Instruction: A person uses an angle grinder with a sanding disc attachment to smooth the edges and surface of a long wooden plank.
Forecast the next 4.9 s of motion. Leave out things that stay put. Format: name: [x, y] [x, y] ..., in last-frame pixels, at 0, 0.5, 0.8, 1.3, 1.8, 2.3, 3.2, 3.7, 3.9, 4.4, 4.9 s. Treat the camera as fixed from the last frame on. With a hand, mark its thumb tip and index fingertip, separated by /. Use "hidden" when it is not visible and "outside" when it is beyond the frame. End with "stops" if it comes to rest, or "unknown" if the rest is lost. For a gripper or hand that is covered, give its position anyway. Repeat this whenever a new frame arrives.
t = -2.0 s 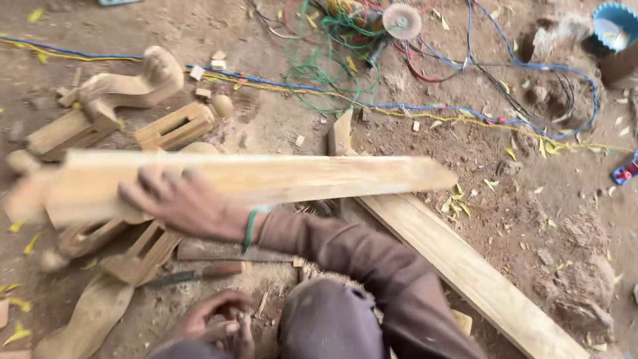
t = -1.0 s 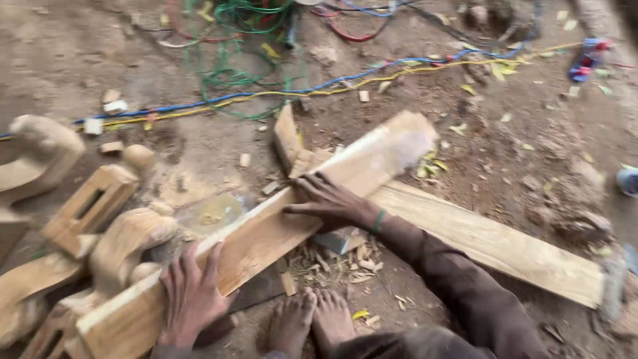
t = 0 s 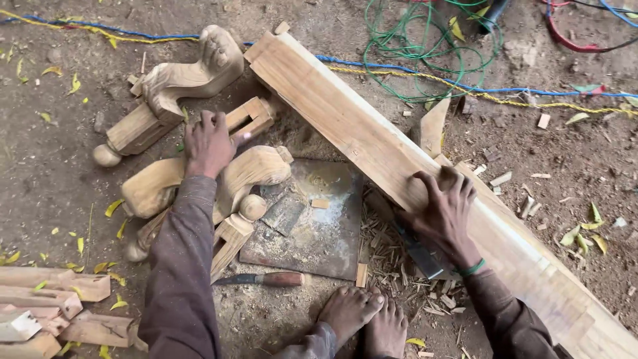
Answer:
long wooden plank: [409, 179] [412, 182] [355, 157] [359, 144] [390, 168] [402, 169] [383, 152] stops
carved wooden furniture leg: [204, 150] [144, 173] [140, 170] [140, 170] [140, 170] [140, 170] hidden hidden hidden hidden hidden
yellow angle grinder with sanding disc: [493, 14] [493, 14] [493, 14] [493, 14] [493, 14] outside outside outside outside outside [618, 31]
left hand: [243, 135]/[217, 109] [171, 161]/[139, 150] [304, 175]/[301, 139] [339, 167]/[366, 107] [398, 205]/[438, 141] [441, 207]/[452, 171] [533, 14]/outside outside outside outside outside/[583, 30]
right hand: [398, 213]/[415, 176] [399, 215]/[402, 173] [379, 183]/[371, 151] [409, 202]/[443, 148] [450, 246]/[489, 199] [481, 236]/[497, 202] outside outside outside outside/[610, 12] outside/[628, 5]

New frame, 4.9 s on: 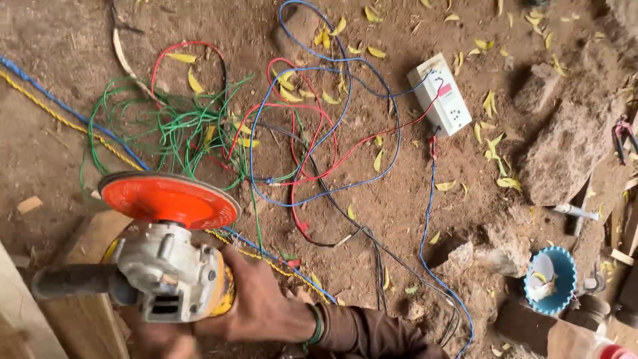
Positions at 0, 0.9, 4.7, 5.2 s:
yellow angle grinder with sanding disc: [174, 271] [109, 326] hidden hidden
white electrical socket box: [441, 96] [454, 87] [402, 94] [397, 96]
thin red wire: [304, 135] [304, 135] [288, 134] [291, 131]
left hand: [193, 293]/[135, 255] [67, 318]/[97, 304] unknown
right hand: [199, 315]/[210, 246] [271, 298]/[255, 288] [366, 83]/[378, 89] [390, 84]/[384, 82]

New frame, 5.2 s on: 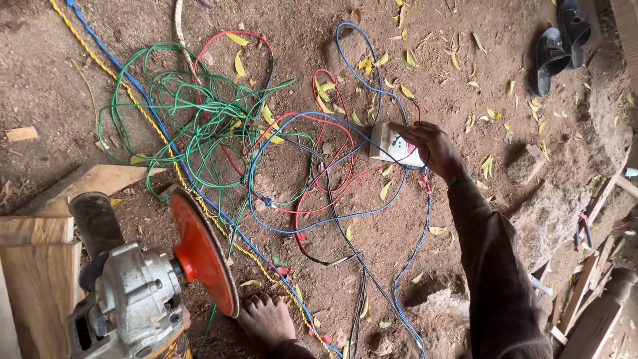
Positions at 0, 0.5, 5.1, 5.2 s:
yellow angle grinder with sanding disc: hidden [120, 294] [122, 322] [72, 350]
white electrical socket box: [397, 146] [403, 149] [433, 156] [433, 156]
thin red wire: [324, 155] [324, 152] [335, 128] [330, 132]
thin blue wire: [299, 114] [299, 114] [295, 94] [283, 81]
right hand: [411, 134]/[405, 131] [409, 138]/[418, 142] [436, 56]/[430, 63] [434, 33]/[435, 18]

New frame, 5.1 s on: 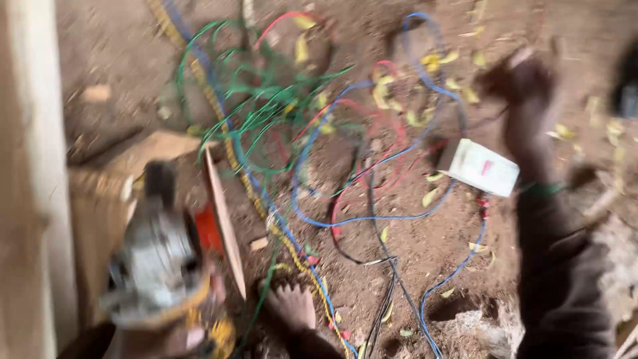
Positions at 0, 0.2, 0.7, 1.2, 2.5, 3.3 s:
yellow angle grinder with sanding disc: [164, 274] [126, 289] outside outside [82, 225] [111, 193]
tangled green power cord: [254, 100] [254, 100] [252, 118] [255, 113] [281, 104] [277, 104]
thin blue wire: [349, 90] [345, 75] stops
left hand: outside/[204, 311] [157, 351]/[188, 281] outside outside [275, 302]/[266, 297] [293, 287]/[279, 286]
right hand: [506, 71]/[498, 76] [511, 47]/[515, 31] [331, 221]/[331, 205] [388, 192]/[378, 179] [476, 194]/[462, 191] [457, 159]/[455, 151]

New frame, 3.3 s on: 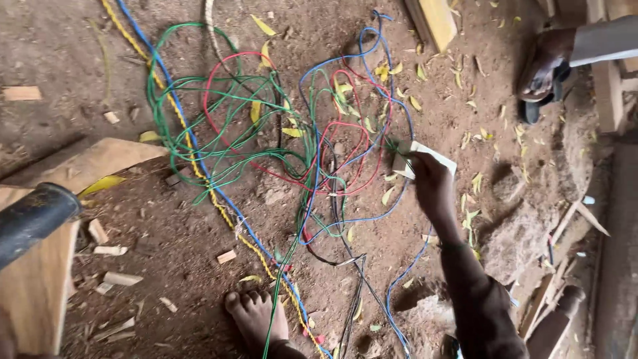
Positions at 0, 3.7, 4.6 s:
yellow angle grinder with sanding disc: [30, 227] [3, 229] hidden
tangled green power cord: [239, 115] [232, 129] [232, 131]
left hand: [265, 306]/[249, 307] outside unknown
right hand: [412, 162]/[409, 155] [433, 180]/[427, 171] [426, 167]/[426, 171]

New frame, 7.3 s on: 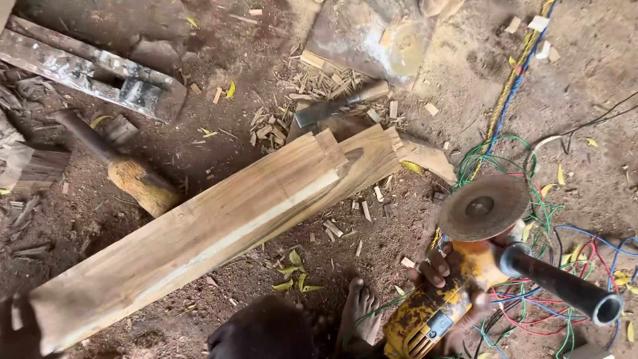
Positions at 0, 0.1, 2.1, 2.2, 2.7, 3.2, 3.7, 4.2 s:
yellow angle grinder with sanding disc: [469, 274] [461, 267] [468, 233] [466, 236] [438, 235] [414, 234] [392, 234] [399, 234]
tangled green power cord: [513, 189] [513, 189] [513, 189] [513, 189] [513, 189] [513, 189] [504, 213] [494, 208]
right hand: [489, 302]/[451, 251] [473, 284]/[444, 237] [495, 267]/[493, 243] [480, 268]/[484, 243] [552, 345]/[558, 337] outside outside outside

